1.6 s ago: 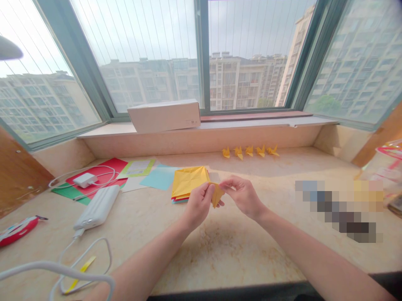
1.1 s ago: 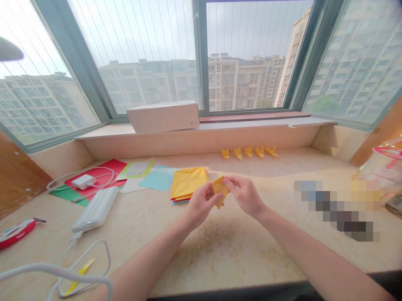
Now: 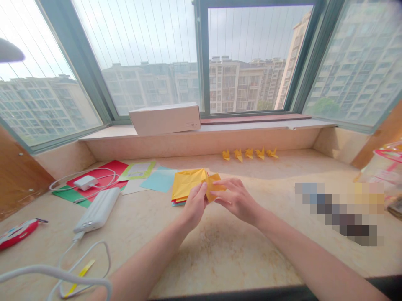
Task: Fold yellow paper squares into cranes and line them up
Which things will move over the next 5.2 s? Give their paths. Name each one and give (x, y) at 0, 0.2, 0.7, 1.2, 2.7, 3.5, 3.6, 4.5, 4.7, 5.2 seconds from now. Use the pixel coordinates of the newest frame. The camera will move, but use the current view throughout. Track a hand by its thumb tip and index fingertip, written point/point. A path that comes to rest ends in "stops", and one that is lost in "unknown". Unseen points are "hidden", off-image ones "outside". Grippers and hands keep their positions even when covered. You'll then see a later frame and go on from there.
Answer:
partly folded yellow paper crane: (212, 186) (214, 186) (217, 188) (216, 192) (221, 198) (219, 196) (216, 192) (215, 188) (216, 188) (215, 192)
left hand: (210, 182)/(216, 183) (213, 184)/(218, 186) (219, 187)/(222, 184) (221, 193)/(219, 182) (216, 186)/(222, 184) (219, 189)/(221, 190) (217, 187)/(218, 184) (214, 185)/(212, 186) (216, 187)/(211, 188) (216, 188)/(211, 185)
right hand: (218, 201)/(211, 196) (220, 195)/(215, 196) (223, 187)/(222, 189) (222, 192)/(222, 190) (221, 193)/(222, 184) (225, 181)/(217, 181) (225, 181)/(218, 180) (221, 193)/(218, 181) (222, 191)/(218, 182) (222, 193)/(213, 185)

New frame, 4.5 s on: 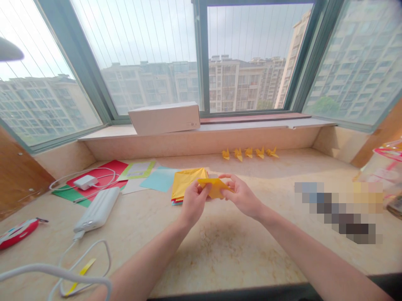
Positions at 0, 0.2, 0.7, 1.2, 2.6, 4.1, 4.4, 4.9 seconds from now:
left hand: (214, 184)/(212, 185) (215, 186)/(211, 187) (216, 187)/(210, 184) (211, 184)/(211, 182) (208, 182)/(212, 176) (216, 187)/(217, 191) (214, 185)/(215, 196) (210, 183)/(209, 193)
right hand: (220, 192)/(218, 180) (222, 190)/(218, 181) (222, 192)/(212, 184) (223, 190)/(215, 188) (228, 188)/(223, 187) (226, 185)/(226, 174) (230, 176)/(226, 177) (232, 174)/(232, 174)

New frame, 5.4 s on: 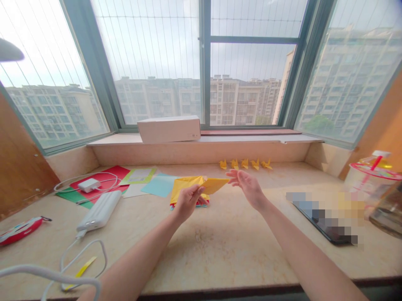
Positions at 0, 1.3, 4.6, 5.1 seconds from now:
partly folded yellow paper crane: (212, 186) (202, 191) (219, 186) (219, 185)
left hand: (205, 188)/(203, 199) (205, 184)/(207, 191) unknown
right hand: (235, 175)/(228, 174) (215, 203)/(206, 196) (220, 189)/(217, 187) (219, 189)/(216, 187)

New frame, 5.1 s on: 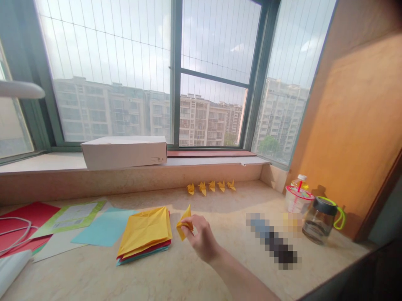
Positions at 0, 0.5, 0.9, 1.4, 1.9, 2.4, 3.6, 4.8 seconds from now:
partly folded yellow paper crane: (184, 223) (183, 227) (184, 228) (177, 226) (176, 228) (173, 232) (170, 228) (176, 229)
right hand: (183, 228)/(181, 227) (184, 225)/(186, 214) (185, 223)/(189, 216) (179, 234)/(180, 230) (180, 232)/(180, 227) (176, 235)/(176, 228) (176, 249)/(170, 241) (186, 227)/(184, 228)

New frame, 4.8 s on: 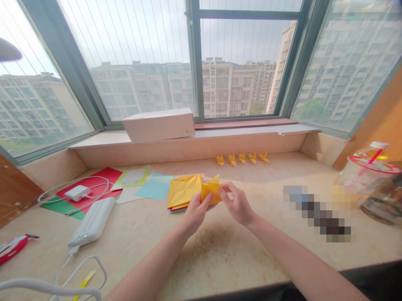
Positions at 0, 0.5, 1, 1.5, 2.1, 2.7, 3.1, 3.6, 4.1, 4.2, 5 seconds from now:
partly folded yellow paper crane: (212, 191) (212, 192) (214, 194) (214, 198) (216, 197) (217, 199) (216, 196) (216, 197) (215, 198) (214, 195) (218, 200)
left hand: (214, 194)/(217, 191) (216, 196)/(218, 195) (217, 197)/(220, 193) (217, 200)/(220, 191) (219, 201)/(222, 193) (215, 198)/(219, 189) (212, 196)/(216, 188) (208, 192)/(207, 180) (219, 201)/(216, 187) (217, 198)/(214, 188) (215, 195)/(219, 197)
right hand: (220, 190)/(218, 191) (216, 196)/(216, 191) (222, 194)/(219, 190) (219, 199)/(214, 195) (217, 197)/(218, 192) (220, 198)/(214, 192) (222, 196)/(218, 192) (222, 196)/(217, 192) (218, 196)/(214, 192) (217, 197)/(213, 193) (219, 193)/(219, 188)

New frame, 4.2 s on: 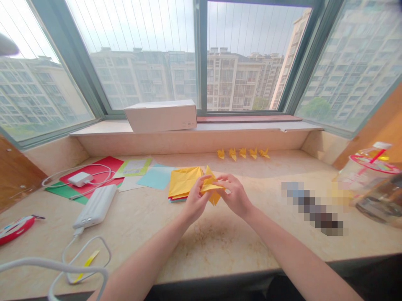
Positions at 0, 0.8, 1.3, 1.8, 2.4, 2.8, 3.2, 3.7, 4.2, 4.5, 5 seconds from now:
partly folded yellow paper crane: (213, 186) (217, 191) (213, 192) (215, 194) (216, 195) (216, 192) (217, 194) (218, 196) (208, 188) (208, 187) (210, 183)
left hand: (216, 189)/(213, 179) (215, 186)/(218, 188) (212, 183)/(214, 185) unknown
right hand: (216, 188)/(212, 185) (218, 185)/(218, 180) (218, 185)/(214, 182) (218, 183)/(217, 185) (220, 183)/(219, 181) (221, 179)/(223, 180) (220, 179)/(220, 179) (219, 180)/(220, 183) (213, 187)/(212, 182) (212, 191)/(213, 182) (214, 187)/(213, 177)

